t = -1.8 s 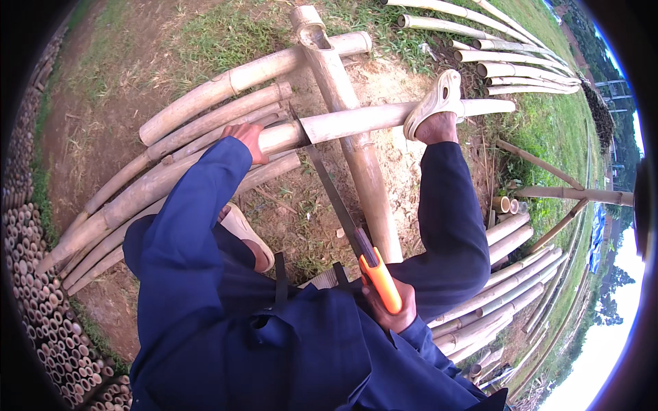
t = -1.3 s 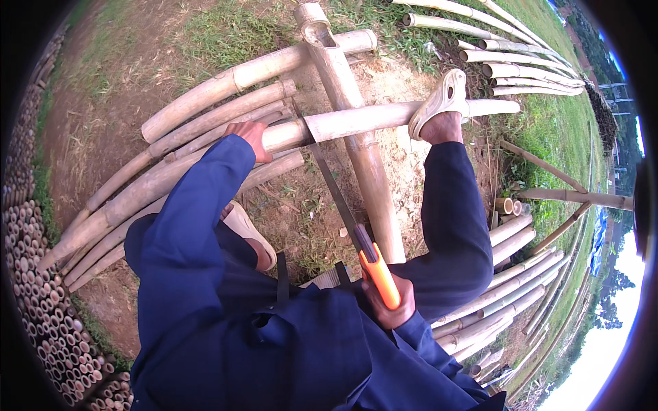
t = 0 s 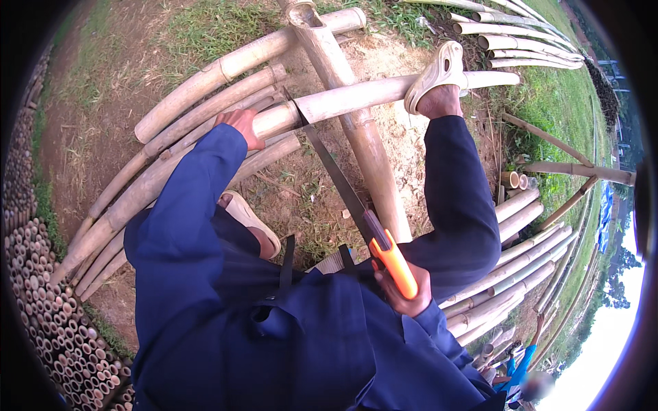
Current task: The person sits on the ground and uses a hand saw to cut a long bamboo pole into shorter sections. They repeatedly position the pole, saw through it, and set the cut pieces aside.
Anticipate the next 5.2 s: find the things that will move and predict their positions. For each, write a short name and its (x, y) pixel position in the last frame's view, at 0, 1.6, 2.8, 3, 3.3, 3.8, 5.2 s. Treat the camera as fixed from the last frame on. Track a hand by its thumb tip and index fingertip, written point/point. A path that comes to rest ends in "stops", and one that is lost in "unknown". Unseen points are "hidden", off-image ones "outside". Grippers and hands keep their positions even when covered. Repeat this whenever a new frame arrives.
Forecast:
hand saw with orange handle: (358, 211) (325, 138) (350, 208) (315, 125) (347, 190) (336, 182) (331, 165)
pale bamboo pole section: (389, 90) (401, 96) (393, 90) (408, 92) (412, 91) (406, 90) (399, 90)
tan bamboo pole section: (147, 187) (132, 206) (149, 194) (157, 182) (150, 191) (148, 193) (154, 187)
left hand: (261, 145)/(254, 118) (275, 144)/(269, 121) (262, 144)/(253, 120) (266, 143)/(256, 118) (267, 141)/(257, 118) (266, 143)/(255, 119) (265, 141)/(256, 113)
right hand: (371, 267)/(372, 256) (350, 205)/(352, 202) (361, 259)/(364, 253) (326, 190)/(336, 193) (351, 243)/(355, 237) (345, 232)/(351, 231) (345, 217)/(351, 221)

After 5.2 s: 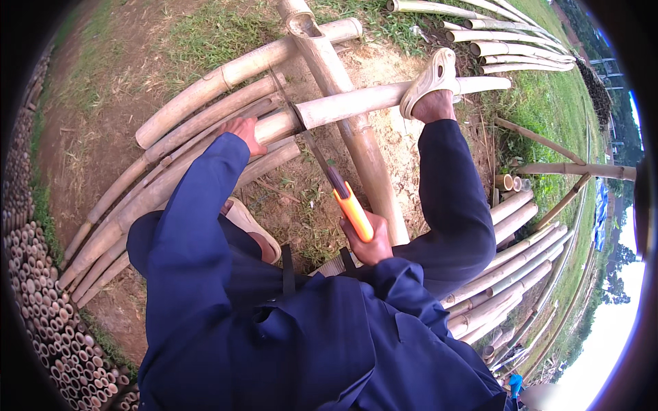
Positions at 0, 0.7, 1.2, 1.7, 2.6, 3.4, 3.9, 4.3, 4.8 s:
hand saw with orange handle: (327, 170) (345, 189) (550, 193) (507, 261) (436, 177) hidden hidden hidden hidden
tan bamboo pole section: (154, 195) (150, 193) (155, 190) (133, 215) stops
thin split bamboo strip: (170, 161) (170, 161) (170, 161) (170, 161) (170, 161) (139, 160) (83, 190) (97, 201) (115, 174)
left hand: (262, 150)/(251, 123) (247, 154)/(237, 129) (248, 143)/(238, 114) (283, 115)/(277, 83) (229, 126)/(222, 115) (227, 109)/(217, 100) (180, 100)/(187, 81) (193, 135)/(178, 109) (167, 148)/(153, 140)
right hand: (342, 219)/(348, 223) (365, 250)/(367, 241) (519, 274)/(518, 271) (483, 281)/(482, 279) (403, 200)/(407, 200) (391, 111)/(409, 99) (398, 61)/(437, 27) (292, 71)/(293, 53) (330, 83)/(328, 79)

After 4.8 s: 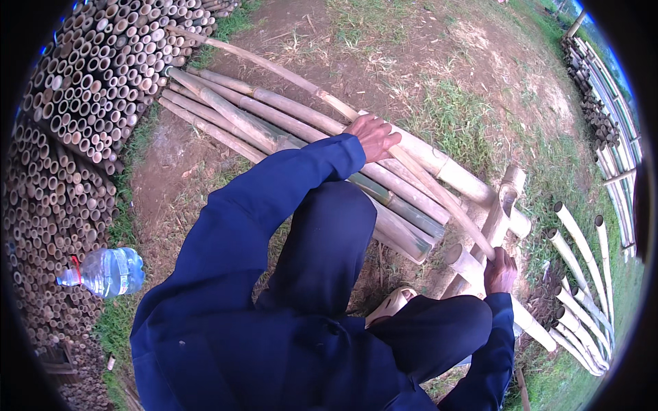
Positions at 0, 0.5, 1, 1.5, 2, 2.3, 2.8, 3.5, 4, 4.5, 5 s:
pale bamboo pole section: (517, 310) (517, 310) (507, 309) (514, 356) outside outside outside outside outside stops
thin split bamboo strip: (355, 117) (357, 231) (389, 255) stops
left hand: (389, 157)/(392, 141) (331, 200)/(331, 186) (347, 182)/(343, 170) (366, 169)/(358, 161) (418, 109)/(413, 118) (516, 168)/(510, 164) (493, 185)/(493, 180) (473, 190)/(479, 181) (477, 256)/(488, 250) (475, 245)/(490, 237) (331, 256)/(319, 242)
right hand: (492, 258)/(495, 256) (440, 281)/(459, 267) (491, 275)/(482, 285) (513, 348)/(506, 342) (361, 408)/outside (300, 402)/outside outside outside (453, 388)/(465, 396) (436, 367)/(444, 362) outside

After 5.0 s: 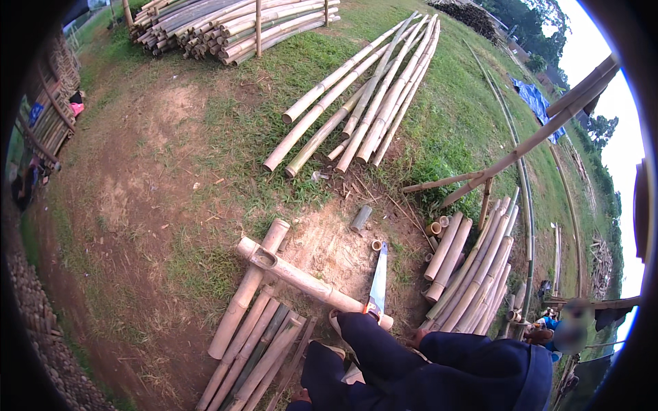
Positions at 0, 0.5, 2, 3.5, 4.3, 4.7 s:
long greenish bamboo pole: (411, 92) (411, 92) (403, 121) (407, 119) (391, 172) (325, 317)
left hand: (308, 388)/(301, 391) (281, 345)/(277, 347) (317, 221)/(312, 221) (377, 216)/(347, 211) (351, 288)/(345, 284) outside/(267, 410)
right hand: (403, 342)/(405, 335) (409, 312)/(412, 305) (376, 152)/(373, 159) (334, 238)/(329, 236) (400, 202)/(397, 180) (374, 283)/(366, 262)

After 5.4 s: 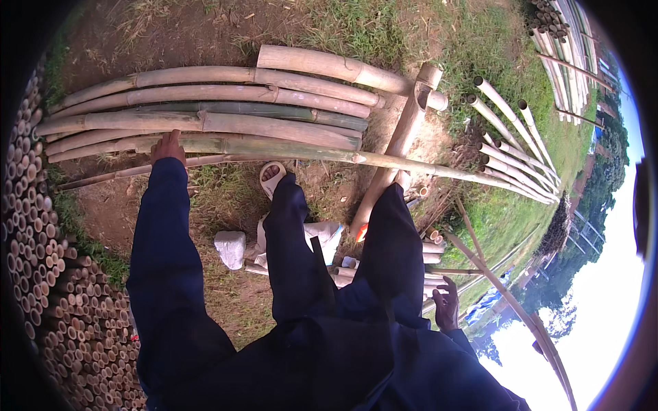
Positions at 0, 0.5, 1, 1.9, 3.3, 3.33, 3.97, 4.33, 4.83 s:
long greenish bamboo pole: (360, 157) (452, 181) (452, 181) (452, 181) (364, 140) (360, 139) (324, 128) (362, 142) (394, 142)
left hand: (178, 149)/(175, 132) (281, 253)/(278, 233) (281, 271)/(283, 266) (288, 357)/(288, 350) (344, 152)/(346, 143) (330, 149)/(333, 137) (173, 105)/(179, 90) (228, 97)/(236, 71) (345, 130)/(355, 107)
right hand: (433, 292)/(445, 277) (434, 303)/(447, 289) (374, 295)/(373, 283) (401, 349)/(400, 347) (400, 224)/(412, 213) (400, 225)/(412, 214) (406, 229)/(420, 222) (402, 229)/(416, 222) (389, 228)/(404, 222)

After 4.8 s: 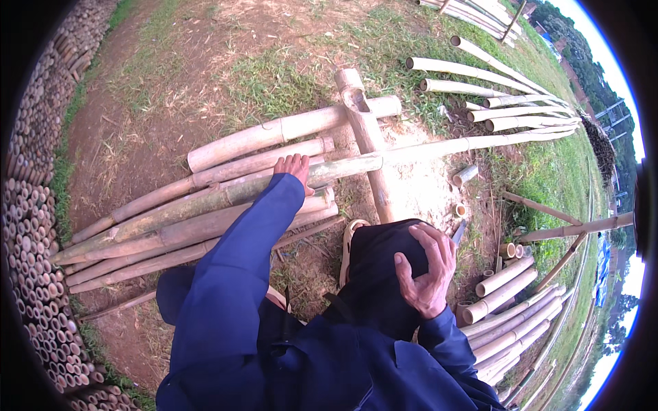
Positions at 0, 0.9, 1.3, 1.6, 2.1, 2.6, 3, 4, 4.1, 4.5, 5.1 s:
thin split bamboo strip: (149, 297) (149, 297) (149, 297) (149, 297) (244, 251) (143, 313) (157, 273) (145, 239) (144, 236) (140, 218) (181, 193)
long greenish bamboo pole: (360, 163) (378, 155) (312, 156) stops
left hand: (310, 192)/(302, 161) (276, 195)/(268, 168) (267, 210)/(271, 177) (236, 248)/(237, 221) (181, 270)/(172, 259) (159, 267)/(169, 262) (157, 246)/(165, 243) (149, 198)/(151, 205) (151, 194)/(152, 198) (134, 194)/(139, 195) (132, 190)/(112, 196)
right hand: (399, 255)/(414, 229) (393, 263)/(408, 236) (351, 212)/(346, 206) (317, 221)/(314, 214) (340, 215)/(340, 214) (339, 193)/(330, 186) (373, 172)/(365, 166) (379, 181)/(370, 161) (383, 177)/(374, 159) (355, 175)/(347, 157) (338, 168)/(330, 152)

